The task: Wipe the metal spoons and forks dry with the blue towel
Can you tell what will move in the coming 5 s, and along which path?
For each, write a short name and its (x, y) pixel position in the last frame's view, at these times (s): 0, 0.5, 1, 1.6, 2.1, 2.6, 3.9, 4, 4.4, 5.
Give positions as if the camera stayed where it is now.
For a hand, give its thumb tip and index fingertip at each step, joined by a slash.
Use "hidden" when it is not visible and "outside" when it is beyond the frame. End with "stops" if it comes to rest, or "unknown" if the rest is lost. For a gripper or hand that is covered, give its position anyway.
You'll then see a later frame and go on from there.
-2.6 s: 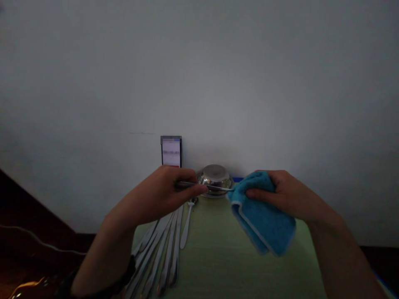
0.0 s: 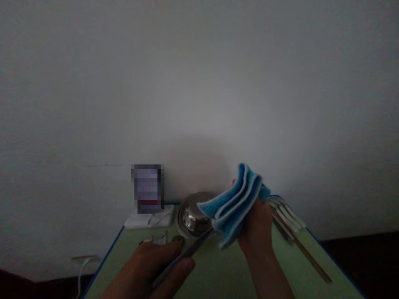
blue towel: (236, 203) (226, 208) (209, 207) (210, 207) (223, 217) (221, 207) hidden hidden (203, 210) (225, 211)
long metal spoon: hidden hidden (205, 217) (182, 227) (190, 224) (187, 228) (190, 217) (193, 215) (192, 214) (192, 231)
right hand: (246, 184)/(242, 188) (231, 185)/(227, 184) (228, 189)/(220, 190) (228, 188)/(221, 193) (223, 194)/(222, 189) (236, 184)/(230, 201) unknown

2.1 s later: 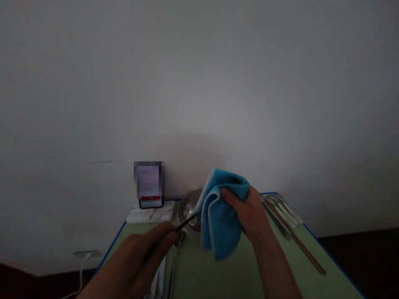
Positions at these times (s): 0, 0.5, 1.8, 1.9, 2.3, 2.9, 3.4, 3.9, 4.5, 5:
blue towel: (223, 212) (221, 202) hidden hidden (203, 205) (224, 205) (212, 200) (192, 214) (230, 192) (218, 216)
long metal spoon: (190, 218) (188, 222) (191, 212) (193, 209) (193, 208) (192, 225) (189, 225) (193, 216) (208, 226) (220, 189)
left hand: (176, 237)/(175, 230) (168, 242)/(169, 233) (178, 231)/(182, 235) (178, 230)/(181, 230) (182, 235)/(186, 225) (168, 243)/(171, 233) (173, 241)/(178, 230) (173, 236)/(178, 242) (188, 247)/(187, 268) (174, 221)/(180, 215)
right hand: (222, 190)/(222, 185) (235, 180)/(229, 196) unknown

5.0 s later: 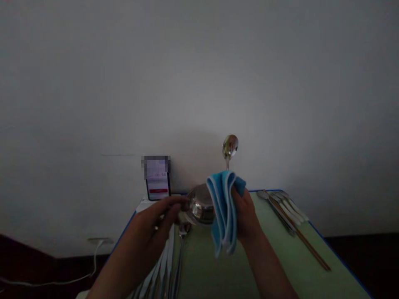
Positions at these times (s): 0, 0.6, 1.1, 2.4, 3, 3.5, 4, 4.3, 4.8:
blue towel: (225, 208) (219, 263) (196, 269) (202, 265) (204, 237) (213, 214) (221, 196) (235, 215) (269, 257)
long metal spoon: (227, 183) (170, 232) (167, 241) (174, 234) (209, 221) (222, 225) (221, 208) (206, 216) (214, 230)
left hand: (183, 210)/(188, 205) (91, 199)/(103, 219) (106, 205)/(114, 242) (131, 191)/(145, 208) (172, 202)/(184, 186) (191, 207)/(195, 182) (213, 237)/(218, 243) (192, 235)/(198, 240) (189, 249)/(194, 248)
right hand: (226, 182)/(222, 194) (202, 243)/(204, 244) (184, 251)/(190, 253) (193, 245)/(196, 247) (196, 212)/(200, 224) (213, 189)/(211, 190) (235, 178)/(234, 174) (232, 193)/(232, 187) (259, 231)/(248, 221)

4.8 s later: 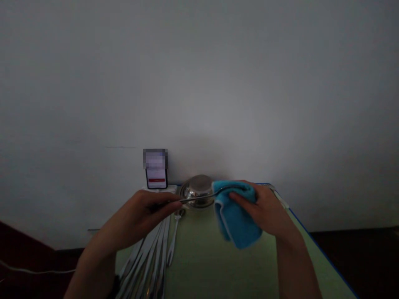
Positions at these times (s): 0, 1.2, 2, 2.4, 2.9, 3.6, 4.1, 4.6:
blue towel: (237, 212) (243, 219) (243, 222) (234, 215) (236, 209) (235, 212) (241, 233) (219, 241)
long metal spoon: (199, 198) (204, 204) (202, 207) (203, 202) (201, 199) (200, 200) (199, 211) (203, 230)
left hand: (180, 207)/(184, 210) (186, 210)/(181, 201) (178, 214)/(173, 206) (179, 210)/(175, 204) (176, 208)/(171, 201) (179, 209)/(174, 202) (178, 216)/(174, 210) (201, 231)/(198, 235)
right hand: (231, 195)/(226, 191) (233, 205)/(234, 195) (233, 209)/(232, 200) (242, 189)/(234, 190) (233, 197)/(241, 179) (227, 200)/(233, 189) (240, 223)/(231, 214) (212, 238)/(214, 238)

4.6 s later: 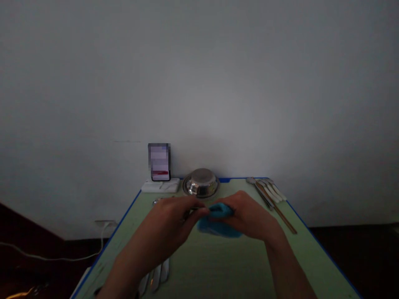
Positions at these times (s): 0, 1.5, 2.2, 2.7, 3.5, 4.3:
blue towel: (219, 221) (238, 201) (209, 224) (240, 196) (233, 181) (252, 178)
long metal spoon: (206, 210) (201, 191) (203, 207) (191, 188) (202, 193) (223, 199)
left hand: (204, 210)/(201, 215) (177, 198)/(163, 216) (198, 211)/(189, 223) (172, 193)/(162, 207) (179, 197)/(169, 211) (214, 209)/(208, 222)
right hand: (213, 218)/(215, 219) (237, 185)/(232, 181) (201, 218)/(204, 219) (233, 185)/(233, 186) (243, 168)/(239, 168) (255, 166)/(251, 170)

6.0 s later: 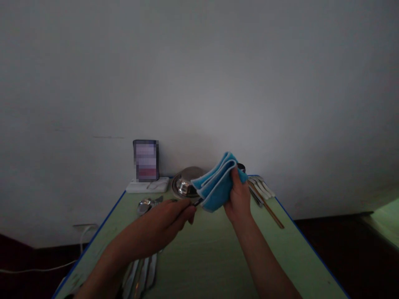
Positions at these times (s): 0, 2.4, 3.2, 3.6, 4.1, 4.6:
blue towel: (218, 182) (211, 188) (217, 185) (222, 180) (229, 176) (221, 180)
long metal spoon: (206, 195) hidden (193, 186) (210, 186) (219, 195) (217, 191)
right hand: (235, 167)/(228, 166) (229, 173)/(223, 192) (229, 169)/(223, 180) (236, 165)/(230, 167) (245, 164)/(238, 165) (238, 166)/(229, 166)

